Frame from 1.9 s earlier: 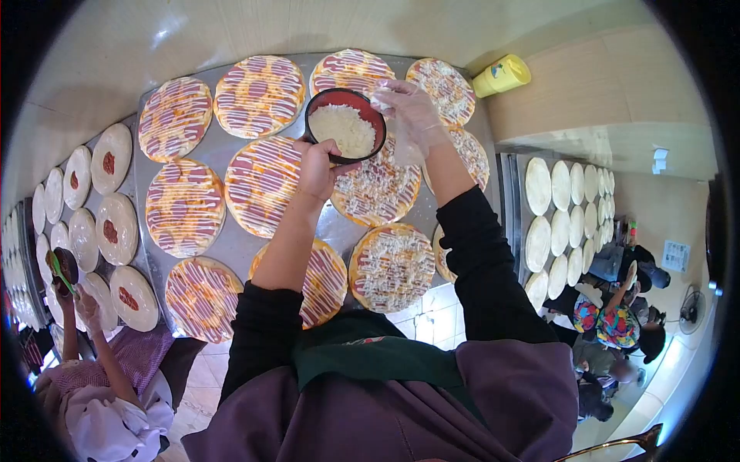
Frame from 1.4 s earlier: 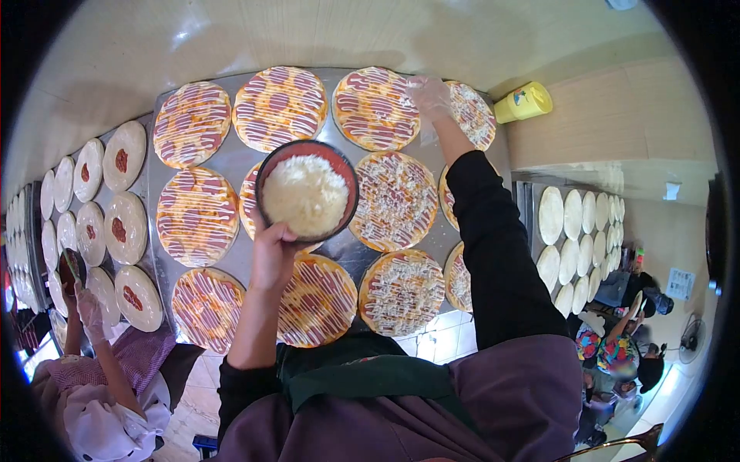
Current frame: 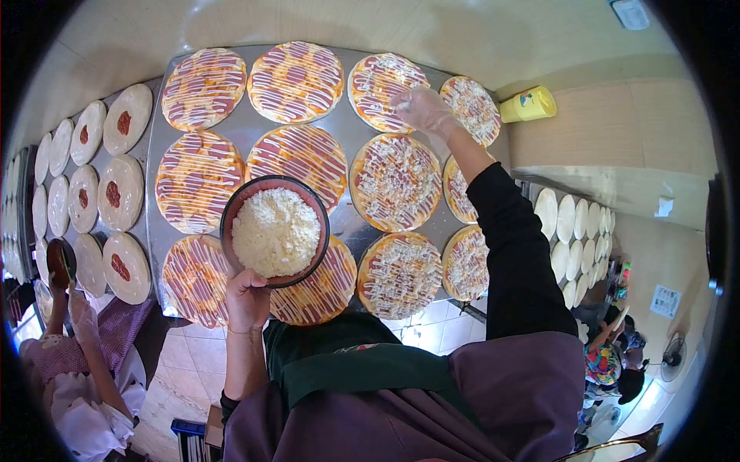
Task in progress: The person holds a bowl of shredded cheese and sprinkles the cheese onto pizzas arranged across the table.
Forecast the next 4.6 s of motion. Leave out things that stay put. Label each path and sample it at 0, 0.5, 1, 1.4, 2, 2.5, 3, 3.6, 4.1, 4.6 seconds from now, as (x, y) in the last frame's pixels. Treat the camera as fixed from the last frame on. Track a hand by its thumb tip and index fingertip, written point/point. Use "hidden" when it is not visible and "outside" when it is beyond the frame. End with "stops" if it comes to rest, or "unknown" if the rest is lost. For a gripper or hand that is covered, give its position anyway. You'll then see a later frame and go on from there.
red and black bowl of shredded cheese: (275, 231) (274, 233) (275, 228) (282, 201) (340, 123) (375, 116) (374, 115) (345, 119) (291, 190) (266, 218)
left hand: (256, 277)/(248, 237) (257, 278)/(250, 239) (255, 274)/(250, 234) (265, 244)/(253, 203) (327, 150)/(312, 130) (369, 139)/(351, 120) (368, 140)/(351, 120) (336, 145)/(319, 131) (274, 237)/(260, 190) (251, 268)/(248, 231)
right hand: (402, 110)/(394, 102) (383, 71)/(380, 65) (396, 99)/(390, 92) (408, 112)/(396, 106) (409, 106)/(403, 100) (375, 133)/(368, 113) (375, 134)/(368, 116) (414, 103)/(410, 95) (412, 83)/(410, 76) (423, 79)/(419, 75)

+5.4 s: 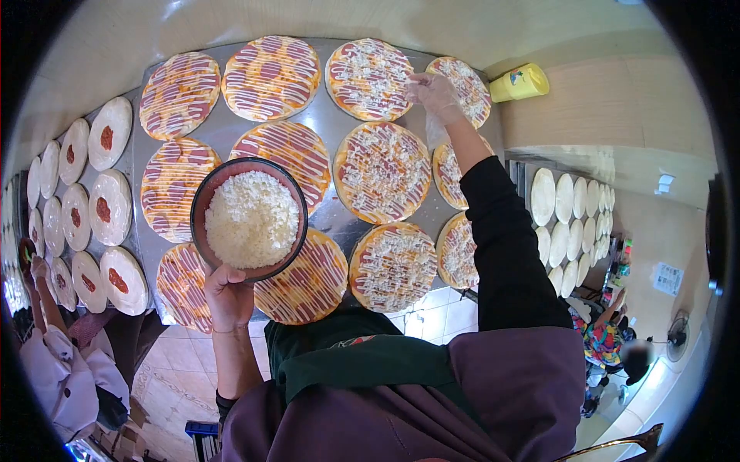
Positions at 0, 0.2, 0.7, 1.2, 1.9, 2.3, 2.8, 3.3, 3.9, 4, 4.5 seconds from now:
red and black bowl of shredded cheese: (249, 219) (248, 219) (249, 222) (248, 226) (244, 234) (228, 220) (214, 221) (258, 208) (251, 232) (246, 225) (243, 208)
left hand: (233, 272)/(229, 234) (233, 272)/(229, 232) (233, 275)/(232, 235) (238, 281)/(221, 236) (235, 289)/(226, 247) (219, 272)/(220, 234) (203, 268)/(187, 219) (238, 242)/(233, 208) (231, 257)/(224, 224) (230, 252)/(220, 217) (233, 239)/(221, 209)
right hand: (412, 85)/(409, 79) (413, 83)/(410, 79) (411, 69)/(408, 68) (402, 50)/(400, 48) (401, 46)/(399, 42) (394, 76)/(392, 70) (379, 73)/(383, 61) (308, 175)/(300, 154) (257, 254)/(248, 239) (251, 244)/(241, 227) (252, 218)/(252, 197)

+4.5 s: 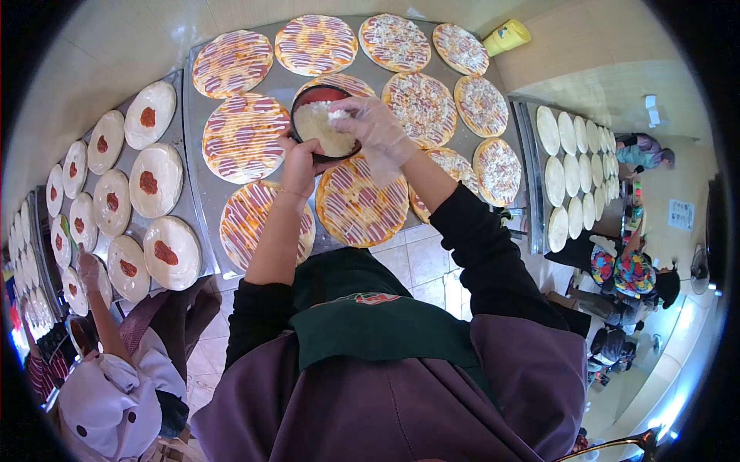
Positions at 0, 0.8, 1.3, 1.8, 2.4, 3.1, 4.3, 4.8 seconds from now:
red and black bowl of shredded cheese: (327, 121) (254, 175) (250, 198) (251, 200) (261, 203) (268, 198) (317, 128) (323, 115)
left hand: (321, 145)/(302, 130) (245, 216)/(228, 183) (244, 240)/(224, 207) (244, 241)/(227, 209) (251, 244)/(236, 209) (261, 236)/(243, 204) (313, 155)/(291, 136) (321, 139)/(299, 125)
right hand: (336, 128)/(333, 115) (352, 81)/(349, 77) (319, 88)/(312, 87) (329, 129)/(320, 129) (324, 132)/(319, 130) (354, 135)/(343, 136) (330, 143)/(323, 125) (337, 115)/(334, 109)

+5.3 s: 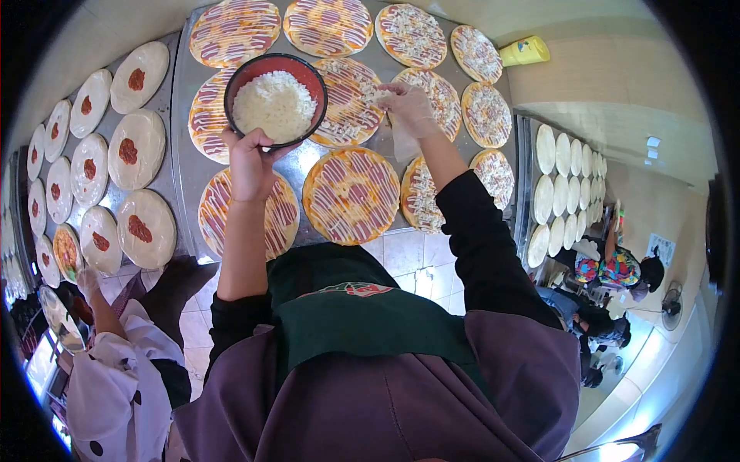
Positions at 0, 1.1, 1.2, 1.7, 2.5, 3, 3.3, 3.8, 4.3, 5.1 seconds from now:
red and black bowl of shredded cheese: (275, 102) (213, 153) (212, 154) (216, 152) (222, 147) (239, 136) (267, 112) (311, 117) (293, 111) (251, 138)
left hand: (269, 137)/(247, 115) (202, 201)/(207, 175) (202, 202)/(206, 177) (205, 199)/(210, 178) (212, 193)/(217, 165) (231, 176)/(213, 150) (259, 146)/(237, 126) (296, 148)/(281, 125) (285, 142)/(265, 123) (245, 178)/(224, 153)
right hand: (380, 99)/(378, 88) (336, 88)/(335, 81) (337, 95)/(333, 89) (343, 97)/(339, 91) (333, 67)/(327, 65) (324, 68)/(322, 62) (332, 64)/(328, 54) (313, 137)/(305, 124) (374, 82)/(368, 75) (363, 62)/(359, 61)

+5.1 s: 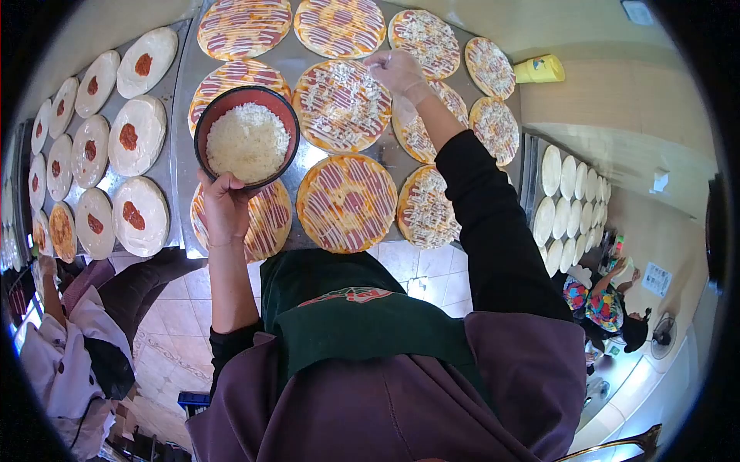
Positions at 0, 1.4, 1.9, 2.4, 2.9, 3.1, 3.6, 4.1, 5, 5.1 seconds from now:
red and black bowl of shredded cheese: (246, 139) (337, 106) (336, 84) (329, 40) (300, 35) (273, 54) (210, 145) (214, 154) (219, 160) (219, 160)
left hand: (237, 180)/(218, 151) (310, 134)/(300, 101) (315, 103)/(302, 78) (318, 58)/(303, 47) (286, 55)/(272, 47) (253, 86)/(242, 63) (192, 191)/(194, 161) (194, 202)/(196, 169) (203, 208)/(194, 170) (202, 208)/(194, 170)
right hand: (370, 67)/(367, 65) (331, 104)/(331, 85) (334, 88)/(328, 77) (331, 43)/(330, 34) (374, 10)/(375, 9) (377, 11)/(380, 6) outside (322, 8)/(311, 9) (320, 25)/(317, 21) (316, 20)/(314, 16)

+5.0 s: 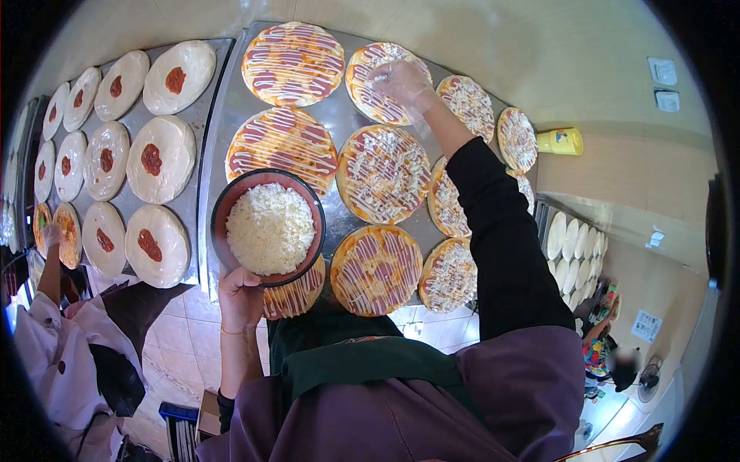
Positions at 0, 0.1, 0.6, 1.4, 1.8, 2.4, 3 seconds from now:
red and black bowl of shredded cheese: (268, 228) (268, 228) (265, 229) (272, 229) (276, 231) (292, 226) (295, 213)
left hand: (250, 277)/(238, 232) (251, 278)/(239, 232) (248, 277)/(239, 234) (253, 277)/(245, 231) (257, 281)/(248, 234) (273, 275)/(265, 229) (275, 259)/(276, 222)
right hand: (375, 86)/(372, 79) (373, 80)/(370, 73) (384, 49)/(383, 45) (394, 102)/(390, 93) (405, 105)/(402, 99) (399, 106)/(392, 101) (431, 98)/(428, 95)

